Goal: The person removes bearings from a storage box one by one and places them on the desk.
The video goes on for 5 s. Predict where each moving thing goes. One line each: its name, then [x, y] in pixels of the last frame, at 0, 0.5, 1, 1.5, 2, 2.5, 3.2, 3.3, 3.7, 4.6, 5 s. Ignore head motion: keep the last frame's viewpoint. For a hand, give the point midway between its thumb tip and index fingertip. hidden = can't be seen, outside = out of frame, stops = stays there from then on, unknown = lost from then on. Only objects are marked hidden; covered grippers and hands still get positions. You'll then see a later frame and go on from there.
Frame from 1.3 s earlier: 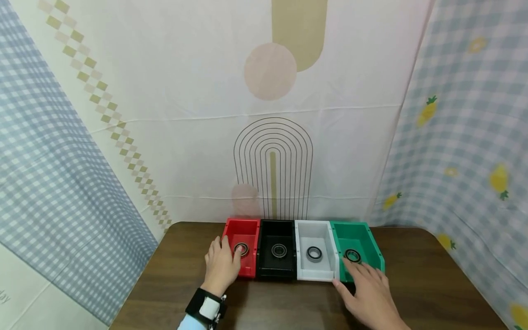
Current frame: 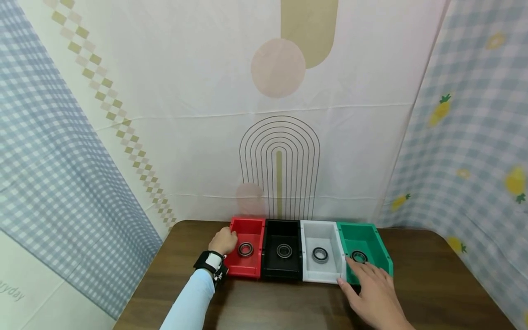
right hand: [341, 268] [335, 265] [329, 269] [323, 268] [290, 271] [262, 263] [250, 251] stops

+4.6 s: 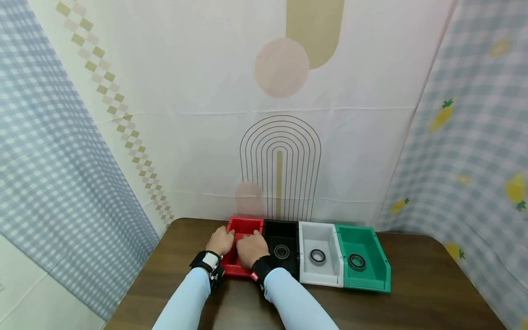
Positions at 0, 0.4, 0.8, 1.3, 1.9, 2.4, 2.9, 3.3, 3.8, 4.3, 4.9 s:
metal ball bearing with black seal: hidden hidden hidden hidden hidden [237, 249] [238, 250] [237, 262] [236, 292] [235, 304] [235, 310]
right hand: [245, 253] [245, 253] [244, 251] [243, 250] [243, 254] [238, 249] [237, 250] [234, 261] [233, 290] [231, 304] [230, 311]

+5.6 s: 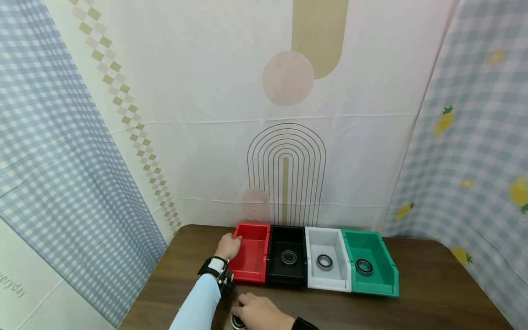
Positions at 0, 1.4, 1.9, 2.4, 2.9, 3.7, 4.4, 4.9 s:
left hand: [241, 239] [242, 240] [241, 240] [238, 235] [244, 238] [259, 265] [263, 262] [269, 245]
right hand: [235, 325] [235, 324] [235, 325] [235, 320] [259, 275] [291, 262] stops

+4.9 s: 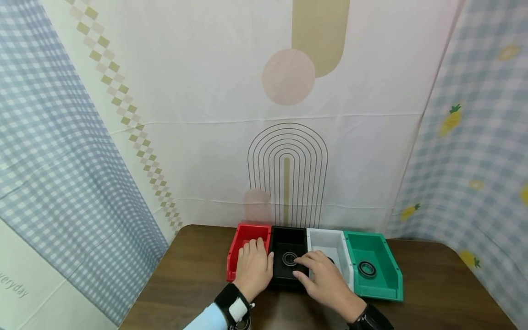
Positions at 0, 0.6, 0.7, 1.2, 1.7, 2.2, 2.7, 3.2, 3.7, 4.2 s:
left hand: [269, 247] [275, 238] stops
right hand: [295, 267] [295, 267] [295, 267] [293, 268] [291, 269] [290, 270] [290, 271] [291, 269] [290, 263] [285, 264]

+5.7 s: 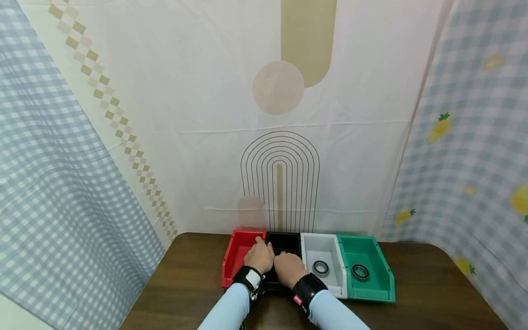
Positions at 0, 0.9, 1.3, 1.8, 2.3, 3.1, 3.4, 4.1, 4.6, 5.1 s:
metal ball bearing with black seal: hidden hidden hidden [276, 254] [277, 257] [280, 288] [281, 293] [284, 302] [283, 324] [275, 328]
right hand: [280, 268] [280, 265] [279, 267] [278, 268] [277, 270] [278, 290] [279, 296] [280, 303] [282, 325] outside

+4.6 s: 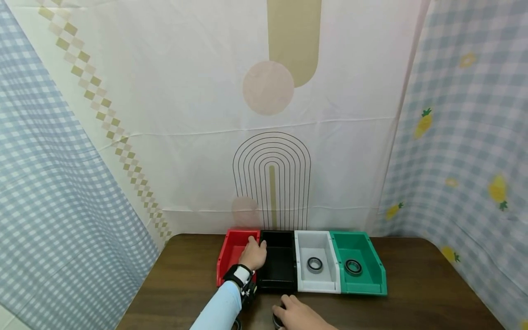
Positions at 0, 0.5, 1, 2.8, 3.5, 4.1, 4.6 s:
left hand: [262, 239] [262, 240] [262, 239] [263, 243] [260, 249] [267, 278] [271, 283]
right hand: [276, 321] outside outside [269, 326] [313, 267] [329, 271] [322, 276]

